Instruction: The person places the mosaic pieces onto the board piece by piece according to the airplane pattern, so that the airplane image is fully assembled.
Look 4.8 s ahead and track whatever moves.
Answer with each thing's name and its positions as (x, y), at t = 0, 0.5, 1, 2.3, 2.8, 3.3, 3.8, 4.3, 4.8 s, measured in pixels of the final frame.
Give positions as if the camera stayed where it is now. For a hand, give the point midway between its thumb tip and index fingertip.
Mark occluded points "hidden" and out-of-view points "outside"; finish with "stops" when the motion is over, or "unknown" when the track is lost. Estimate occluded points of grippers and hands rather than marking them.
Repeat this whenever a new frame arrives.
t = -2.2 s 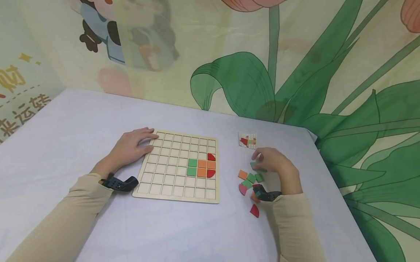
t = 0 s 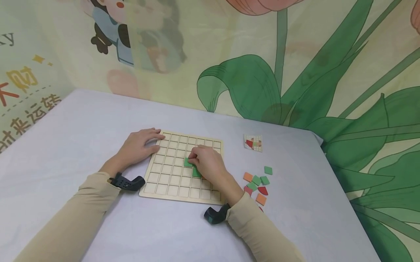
green square tile: (268, 170) (268, 170) (268, 169) (195, 160) (192, 165) (185, 160) (179, 159) stops
right hand: (187, 161) (196, 161) (264, 166) (197, 159) (188, 164) (185, 159) (180, 158) (179, 162) (183, 167)

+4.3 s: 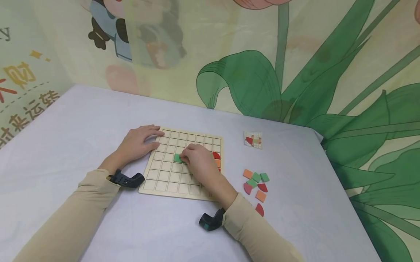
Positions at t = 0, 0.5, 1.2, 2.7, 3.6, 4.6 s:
green square tile: (265, 177) (265, 177) (265, 177) (206, 154) (185, 170) (186, 168)
right hand: (178, 160) (182, 164) (253, 167) (207, 153) (184, 172) (252, 175)

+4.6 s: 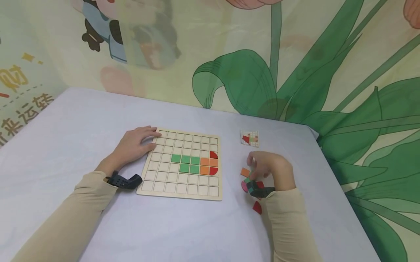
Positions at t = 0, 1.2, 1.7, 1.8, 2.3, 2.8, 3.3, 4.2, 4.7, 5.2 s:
green square tile: (253, 175) (206, 146) (175, 164) (175, 164) (172, 168) stops
green square tile: (249, 181) (249, 181) (249, 181) (249, 181) (249, 181) (249, 181) (249, 179) (245, 153) (174, 158) (166, 163)
right hand: (249, 173) (204, 147) (174, 161) (173, 162) (170, 168) (215, 169) (251, 177) (241, 156) (177, 156) (166, 161)

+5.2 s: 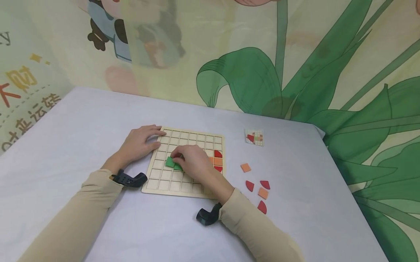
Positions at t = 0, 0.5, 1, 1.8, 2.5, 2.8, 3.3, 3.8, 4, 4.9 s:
red quarter-circle tile: (249, 186) (249, 186) (249, 186) (255, 172) (259, 148) (222, 138) (163, 147) (165, 155) stops
right hand: (170, 160) (168, 169) (228, 177) (250, 177) (260, 149) (218, 138) (163, 149) (162, 153) (163, 153) unknown

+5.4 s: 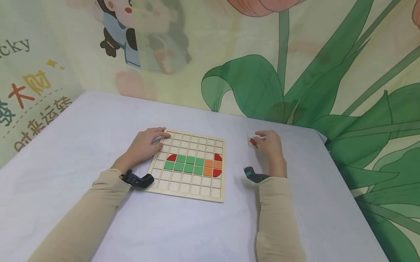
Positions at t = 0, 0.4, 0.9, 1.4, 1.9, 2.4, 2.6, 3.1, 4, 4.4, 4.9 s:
red quarter-circle tile: (253, 142) (253, 140) (255, 140) (253, 135) (236, 136) (207, 142) (188, 150) (169, 164) (161, 161) (158, 163) (157, 164)
right hand: (254, 135) (254, 141) (256, 139) (253, 134) (237, 135) (209, 140) (190, 149) (170, 160) (161, 167) (160, 169) (159, 174)

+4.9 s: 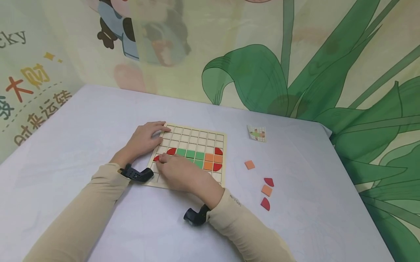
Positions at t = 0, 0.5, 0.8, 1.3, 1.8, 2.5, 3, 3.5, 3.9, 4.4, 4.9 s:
orange square tile: (249, 164) (249, 164) (249, 164) (249, 164) (246, 150) (200, 142) (191, 146) stops
red quarter-circle tile: (268, 181) (268, 181) (268, 181) (268, 181) (268, 181) (268, 181) (268, 181) (268, 181) (268, 181) (270, 185) (256, 168)
right hand: (159, 169) (172, 156) (224, 151) (246, 160) (243, 154) (198, 141) (190, 144) (190, 150) (202, 149) (265, 180) (254, 171)

